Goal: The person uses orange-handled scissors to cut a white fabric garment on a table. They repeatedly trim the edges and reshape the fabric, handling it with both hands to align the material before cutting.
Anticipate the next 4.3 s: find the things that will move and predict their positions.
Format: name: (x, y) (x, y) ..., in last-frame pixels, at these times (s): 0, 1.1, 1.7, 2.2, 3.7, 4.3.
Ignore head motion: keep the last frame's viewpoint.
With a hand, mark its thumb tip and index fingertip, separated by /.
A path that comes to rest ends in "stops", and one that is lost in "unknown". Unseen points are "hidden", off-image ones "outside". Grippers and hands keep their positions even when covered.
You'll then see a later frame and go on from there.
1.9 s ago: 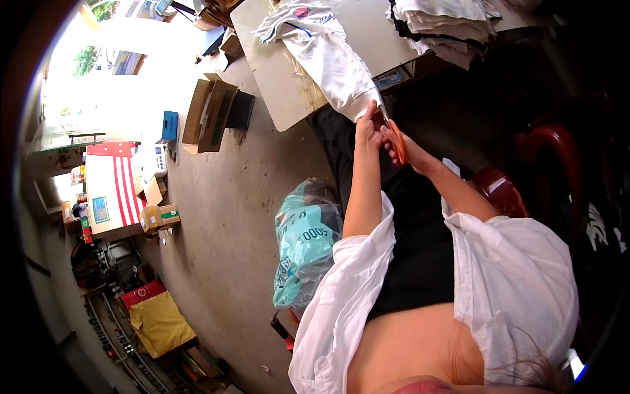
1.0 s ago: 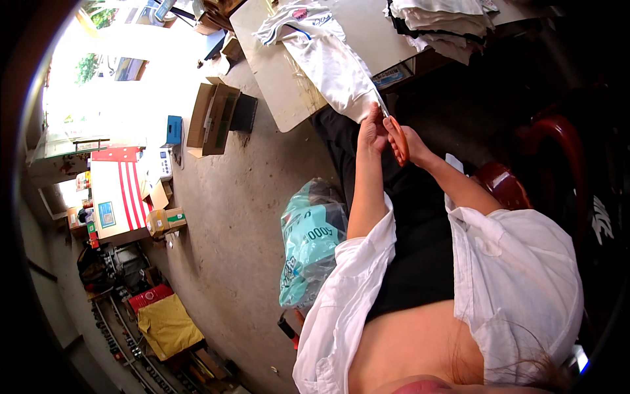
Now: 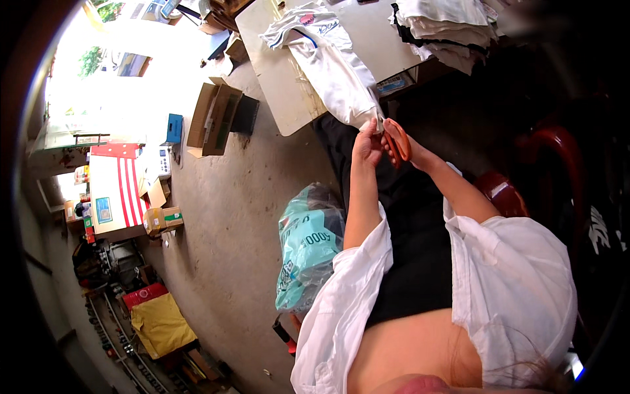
orange-handled scissors: (390, 131) (386, 125) (378, 116) (375, 95) (351, 62) (354, 55)
left hand: (370, 117)/(380, 123) (367, 123)/(377, 126) (368, 131)/(374, 129) (373, 134)/(376, 133) (366, 152)/(369, 152) (370, 149)/(374, 152)
right hand: (390, 121)/(386, 141) (383, 115)/(384, 135) (373, 106)/(374, 121) (364, 80)/(362, 91) (346, 50)/(358, 72) (342, 42)/(355, 60)

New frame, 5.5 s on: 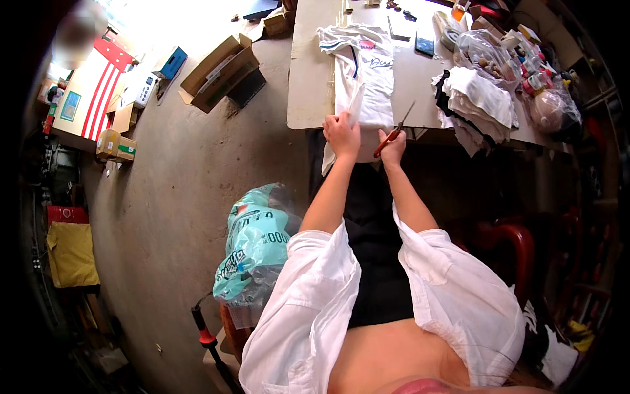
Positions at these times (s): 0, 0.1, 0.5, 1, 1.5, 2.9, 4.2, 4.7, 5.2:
orange-handled scissors: (395, 133) (394, 132) (414, 140) (412, 149) (405, 164) (383, 216) stops
white printed garment with blue stripe: (363, 91) (363, 91) (356, 95) (349, 108) (351, 108) (353, 125) (355, 119) stops
left hand: (357, 123)/(346, 118) (346, 119)/(339, 118) (317, 129)/(310, 134) (311, 151)/(309, 153) (331, 178)/(332, 173) (351, 183)/(355, 177) (362, 180)/(365, 176) stops
right hand: (379, 130)/(392, 134) (381, 130)/(392, 133) (397, 135)/(404, 140) (398, 146)/(405, 151) (390, 163)/(398, 166) (391, 212)/(376, 230) (375, 212)/(372, 225) (373, 215)/(375, 222) (373, 217)/(377, 234)

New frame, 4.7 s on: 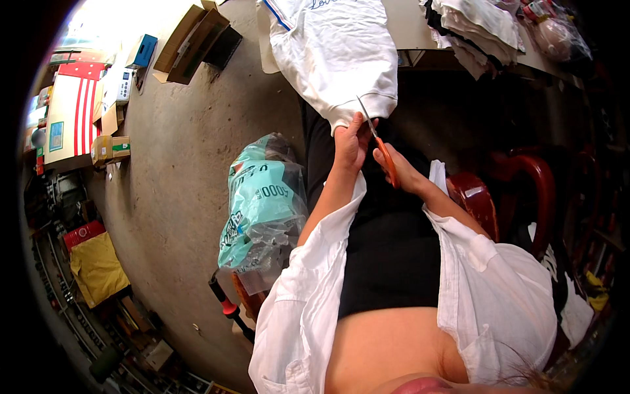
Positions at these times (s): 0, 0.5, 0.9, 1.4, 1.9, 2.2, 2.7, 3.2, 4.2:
orange-handled scissors: (381, 146) (379, 151) (380, 144) (382, 146) (385, 142) (384, 133) (384, 134) (381, 131) (379, 115)
left hand: (358, 113)/(362, 109) (355, 112)/(358, 109) (356, 115)/(362, 110) (360, 117)/(365, 111) (363, 120)/(369, 115) (366, 124)/(370, 117) (367, 127)/(371, 121) (364, 129)/(369, 122) (364, 139)/(370, 123)
right hand: (372, 150)/(377, 157) (373, 151)/(381, 170) (375, 142)/(378, 157) (378, 142)/(381, 161) (379, 132)/(382, 155) (382, 122)/(382, 147) (378, 122)/(381, 145) (373, 120)/(377, 142) (373, 100)/(375, 125)

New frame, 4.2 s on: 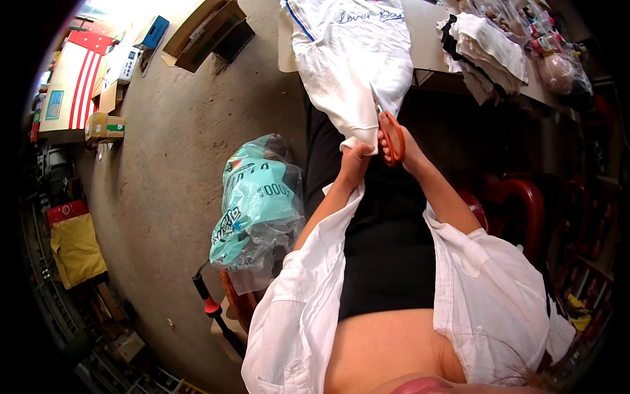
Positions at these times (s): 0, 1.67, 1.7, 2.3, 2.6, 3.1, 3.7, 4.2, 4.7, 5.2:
orange-handled scissors: (388, 128) (386, 107) (386, 106) (379, 107) (383, 104) (392, 93) (393, 85) (395, 86) (388, 91) (380, 118)
white printed garment with blue stripe: (354, 61) (346, 38) (346, 38) (339, 36) (340, 35) (340, 44) (335, 46) (342, 50) (345, 51) (362, 47)
left hand: (368, 149)/(376, 135) (360, 85)/(352, 82) (358, 85)/(352, 83) (371, 91)/(362, 85) (366, 98)/(361, 95) (371, 113)/(370, 112) (375, 118)/(374, 116) (370, 125)/(363, 117) (375, 129)/(367, 129) (342, 54)/(338, 53)
right hand: (385, 113)/(383, 137) (385, 93)/(384, 119) (386, 92)/(384, 119) (378, 92)/(378, 116) (382, 91)/(381, 115) (392, 76)/(381, 108) (389, 68)/(379, 100) (395, 69)/(378, 103) (381, 80)/(362, 86) (365, 122)/(370, 120)

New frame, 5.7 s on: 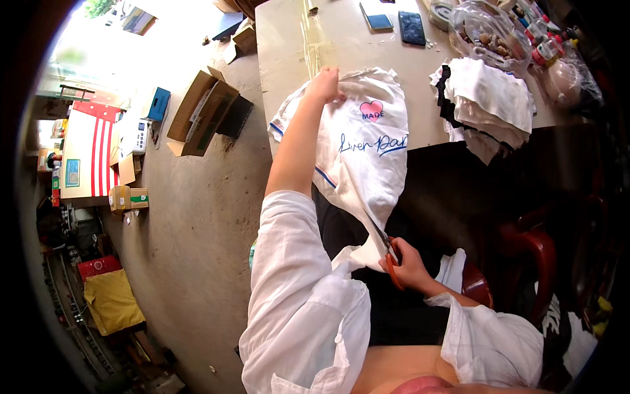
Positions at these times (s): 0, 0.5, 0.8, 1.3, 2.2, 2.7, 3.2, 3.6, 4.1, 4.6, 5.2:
orange-handled scissors: (388, 250) (389, 262) (370, 265) (384, 202) (395, 197) (395, 196) (396, 196) (389, 201) (390, 194) (394, 177) (394, 185)
white printed garment with blue stripe: (356, 153) (332, 159) (298, 175) (329, 144) (337, 132) (338, 134) (337, 132) (333, 132) (342, 138) (338, 142) (340, 143)
left hand: (340, 95)/(334, 74) (298, 90)/(298, 88) (204, 82)/(212, 74) (297, 30)/(284, 27) (282, 76)/(270, 76) (281, 79)/(280, 79) (281, 77)/(278, 74) (281, 67)/(270, 69) (315, 101)/(304, 89) (347, 189)/(355, 183) (347, 203)/(334, 198)
right hand: (379, 262)/(386, 248) (386, 273)/(393, 257) (365, 276)/(368, 254) (367, 206)/(359, 194) (379, 199)/(375, 191) (380, 201)/(377, 196) (379, 199)/(377, 191) (373, 203)/(373, 200) (373, 197)/(371, 189) (378, 183)/(366, 173) (392, 180)/(383, 196)

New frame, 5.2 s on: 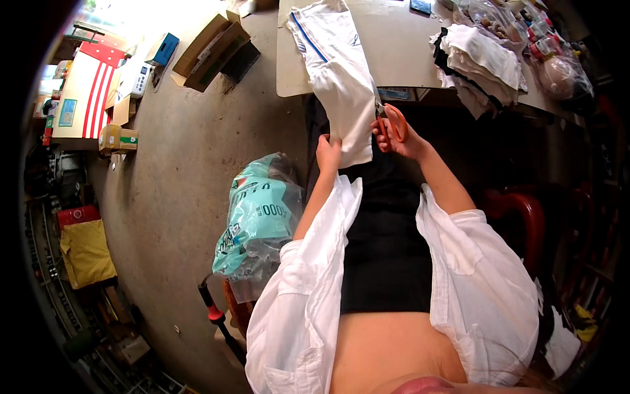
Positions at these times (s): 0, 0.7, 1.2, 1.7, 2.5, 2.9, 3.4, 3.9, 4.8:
orange-handled scissors: (388, 115) (384, 121) (376, 120) (380, 123) (386, 110) (379, 109) (378, 111) (376, 106) (380, 96)
white printed garment with blue stripe: (342, 77) (342, 66) (339, 62) (341, 64) (343, 62) (340, 64) (340, 59) (341, 57) (343, 63)
left hand: (339, 140)/(326, 135) (371, 111)/(363, 100) (363, 102)/(359, 105) (365, 106)/(363, 106) (363, 109)/(355, 109) (358, 114)/(351, 115) (365, 96)/(359, 93) (364, 98)/(358, 100) (360, 113)/(353, 115)
right hand: (386, 109)/(376, 126) (384, 113)/(371, 132) (377, 110)/(367, 129) (386, 115)/(368, 134) (391, 94)/(378, 120) (382, 94)/(375, 116) (379, 100)/(371, 123) (381, 90)/(372, 114) (382, 81)/(374, 105)

